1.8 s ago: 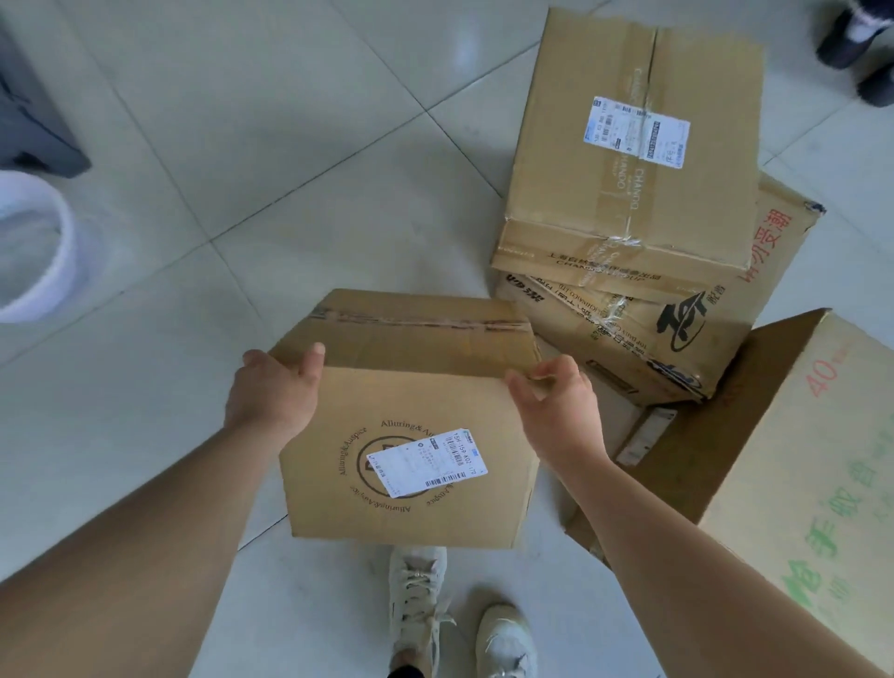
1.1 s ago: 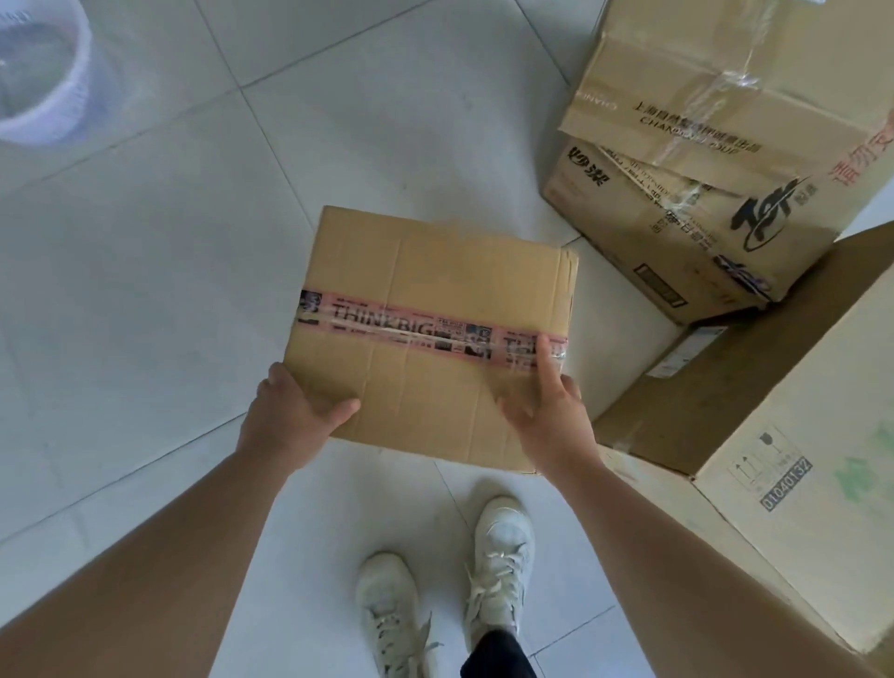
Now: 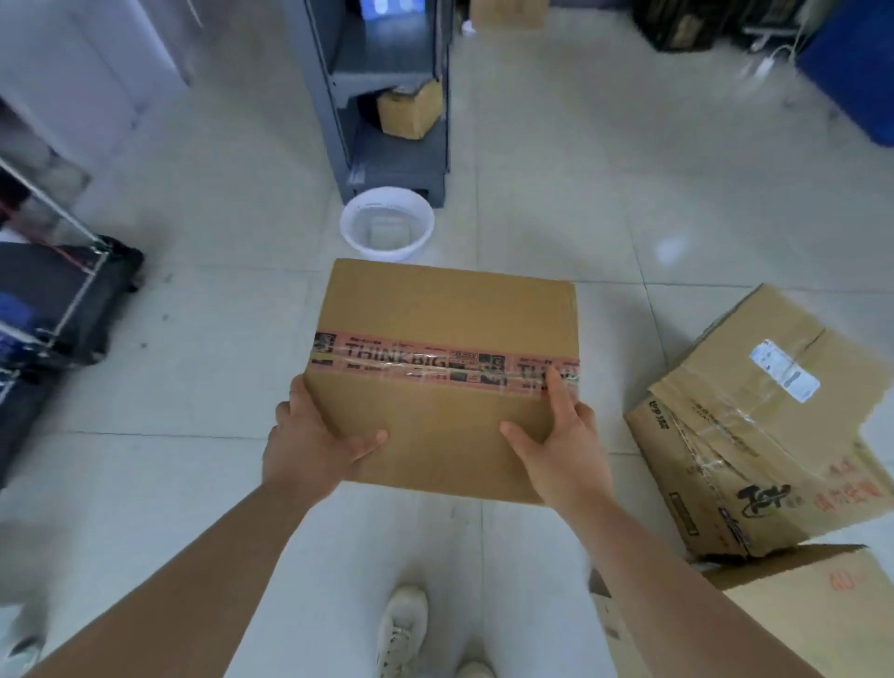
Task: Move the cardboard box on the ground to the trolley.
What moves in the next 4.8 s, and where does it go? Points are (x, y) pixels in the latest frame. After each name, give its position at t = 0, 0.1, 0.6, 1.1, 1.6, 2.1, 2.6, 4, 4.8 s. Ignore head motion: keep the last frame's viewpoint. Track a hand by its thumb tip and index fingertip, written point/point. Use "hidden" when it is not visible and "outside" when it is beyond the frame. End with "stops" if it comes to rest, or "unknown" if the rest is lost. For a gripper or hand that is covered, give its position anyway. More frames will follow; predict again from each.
cardboard box with pink THINKBIG tape: (444, 377) (386, 376) hidden hidden hidden hidden outside outside outside
left hand: (386, 432)/(314, 376) (327, 450)/(234, 397) unknown
right hand: (506, 418)/(555, 360) (470, 410)/(522, 334) unknown

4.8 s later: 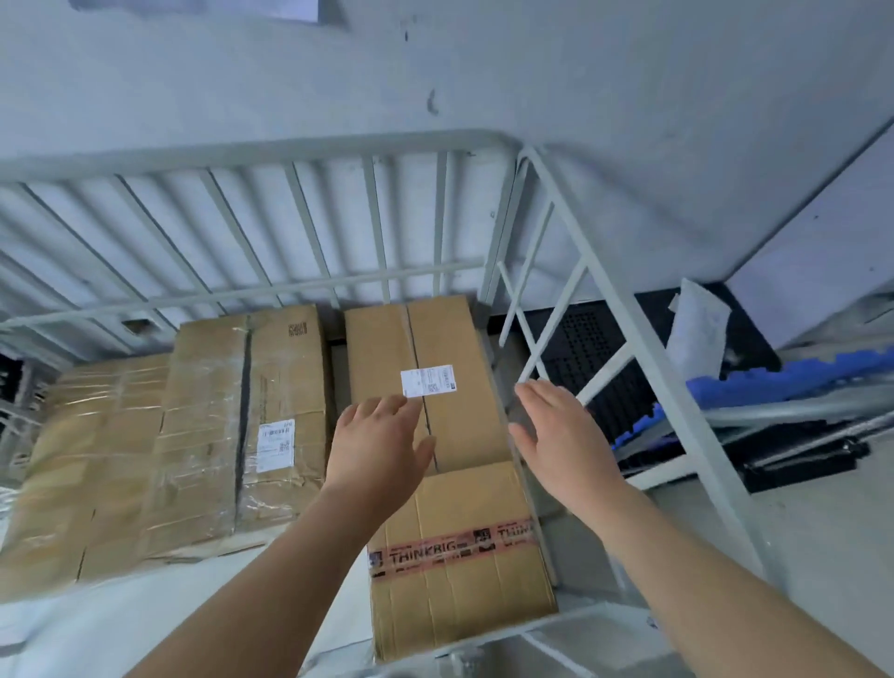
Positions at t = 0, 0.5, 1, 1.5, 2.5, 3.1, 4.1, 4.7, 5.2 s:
left hand: (436, 427)/(422, 397) outside/(749, 641) unknown
right hand: (511, 421)/(517, 383) outside unknown

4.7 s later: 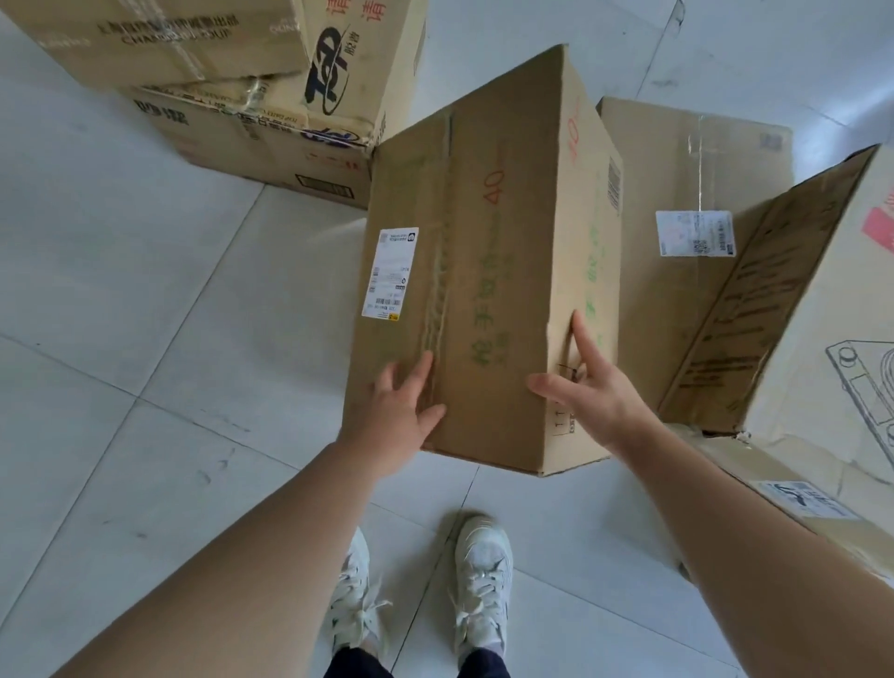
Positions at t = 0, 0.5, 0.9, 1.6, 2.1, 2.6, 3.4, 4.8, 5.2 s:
left hand: (444, 400)/(426, 347) (445, 377)/(386, 350) (438, 380)/(369, 343) unknown
right hand: (524, 380)/(570, 307) (578, 347)/(595, 297) (617, 328)/(658, 267) unknown

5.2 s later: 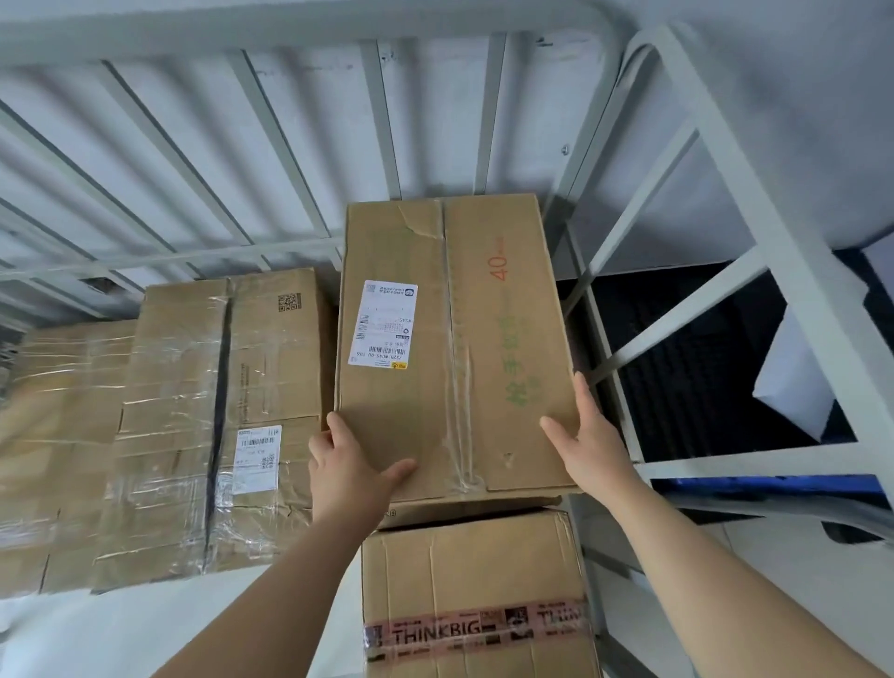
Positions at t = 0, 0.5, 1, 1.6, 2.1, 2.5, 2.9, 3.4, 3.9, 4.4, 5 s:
cardboard box with green lettering and red 40: (450, 350) (439, 366) (439, 366) (439, 366) hidden hidden hidden hidden hidden hidden hidden
left hand: (413, 457)/(332, 411) (406, 442)/(379, 389) (493, 583)/(495, 488) unknown
right hand: (544, 417)/(579, 369) (548, 422)/(571, 385) outside/(806, 605) unknown

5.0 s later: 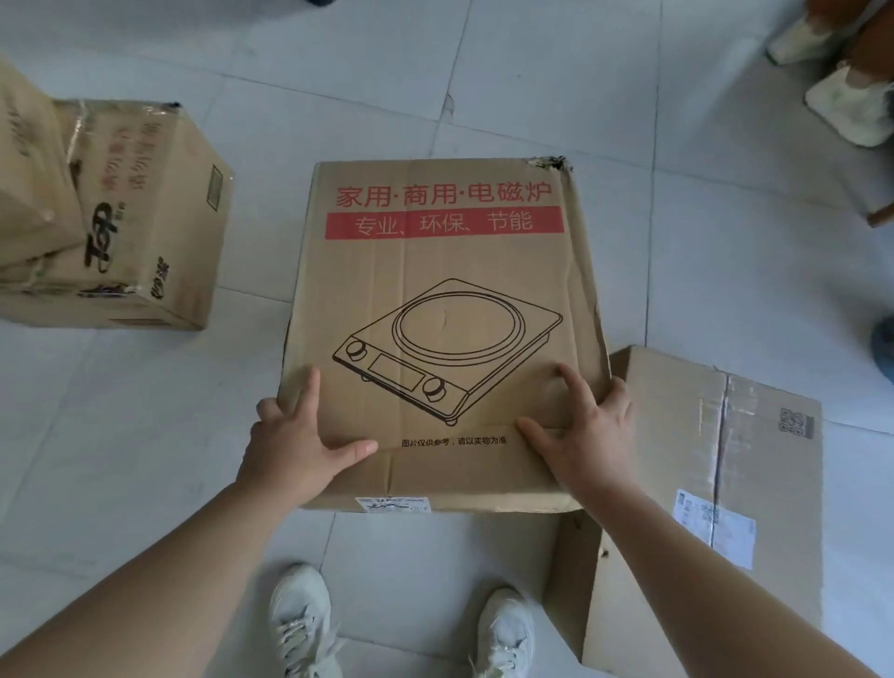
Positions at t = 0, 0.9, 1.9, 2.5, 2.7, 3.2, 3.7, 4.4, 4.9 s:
induction cooker box with red stripe: (447, 335) (251, 410) (211, 445) (211, 445) (211, 445) (211, 445) (211, 445) (211, 445) hidden
plain cardboard box with white label and corner QR code: (435, 295) (435, 295) (435, 295) (467, 308) (465, 306) (443, 294) outside hidden hidden
left hand: (377, 438)/(309, 363) (131, 536)/(75, 484) (344, 400)/(330, 378) (457, 410)/(407, 356) (459, 402)/(403, 346) (403, 335)/(328, 283) unknown
right hand: (516, 417)/(558, 364) (265, 489)/(296, 435) (467, 371)/(480, 339) (537, 372)/(563, 333) (530, 368)/(561, 328) (526, 327)/(565, 301) unknown

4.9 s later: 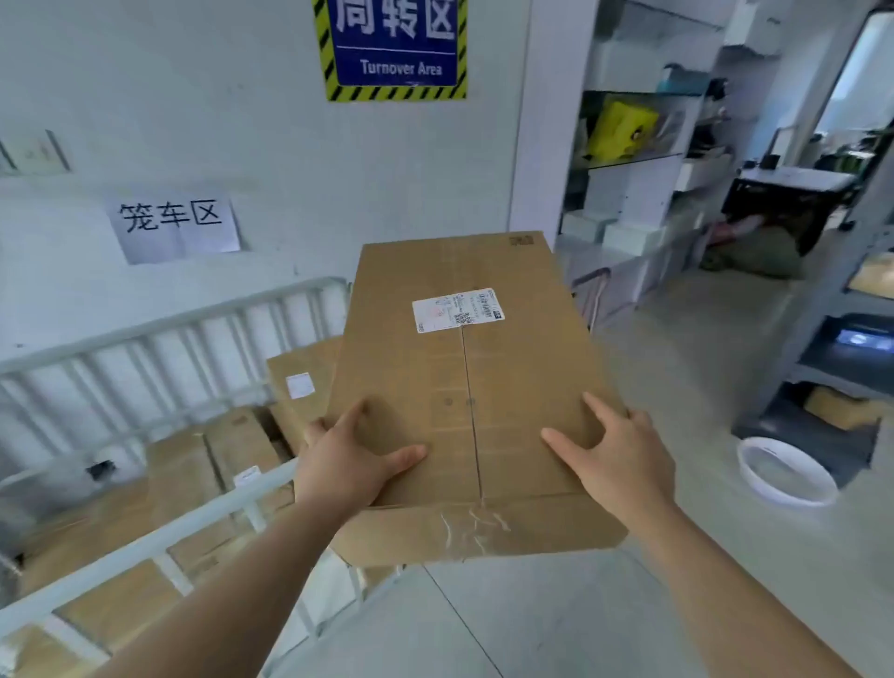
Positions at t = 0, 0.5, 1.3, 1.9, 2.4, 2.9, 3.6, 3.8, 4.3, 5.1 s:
plain cardboard box with white label and corner QR code: (468, 389) (209, 321) outside (11, 493) (41, 522) (53, 532) (19, 495) (19, 495) (19, 495) hidden
left hand: (428, 445)/(364, 392) (186, 367)/(113, 358) outside outside (9, 583)/outside (32, 609)/outside (51, 497)/(45, 499) (61, 442)/(54, 444) (149, 366)/(154, 358) (466, 622)/(483, 591)
right hand: (545, 424)/(585, 385) (282, 326)/(312, 298) (67, 409)/(108, 388) (73, 494)/(113, 477) (97, 533)/(129, 503) (114, 552)/(138, 518) (113, 468)/(123, 451) (123, 419)/(137, 405) (203, 358)/(225, 340) outside

